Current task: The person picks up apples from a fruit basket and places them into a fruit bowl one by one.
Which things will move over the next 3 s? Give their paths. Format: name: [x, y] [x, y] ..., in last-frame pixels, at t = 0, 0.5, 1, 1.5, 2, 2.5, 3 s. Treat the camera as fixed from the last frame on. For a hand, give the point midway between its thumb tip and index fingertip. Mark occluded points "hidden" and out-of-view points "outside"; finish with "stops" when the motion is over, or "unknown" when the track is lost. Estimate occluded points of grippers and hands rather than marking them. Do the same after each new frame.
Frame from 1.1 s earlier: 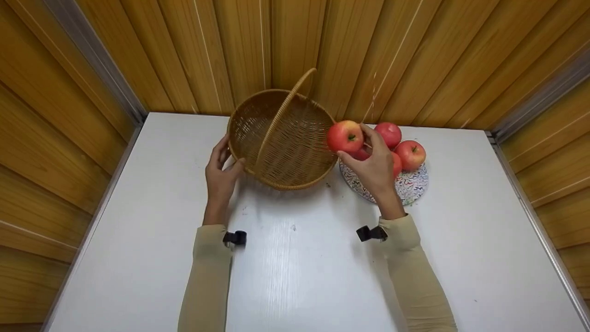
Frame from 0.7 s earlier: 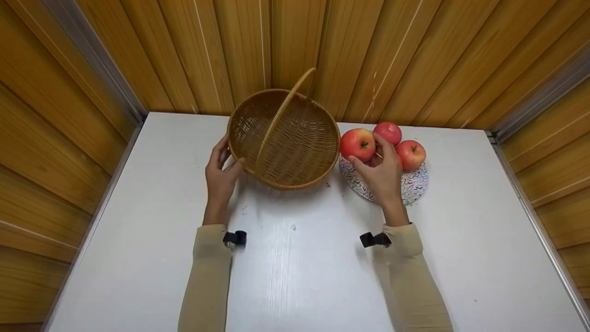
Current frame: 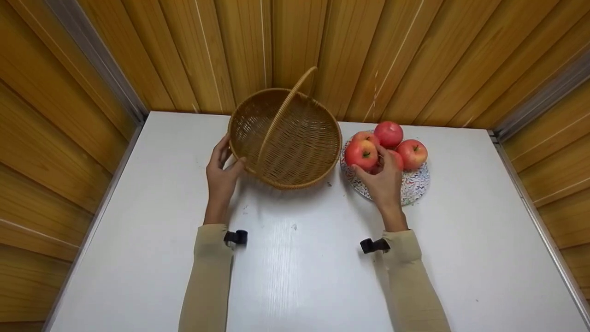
red apple: [361, 155] [359, 161] [357, 165] stops

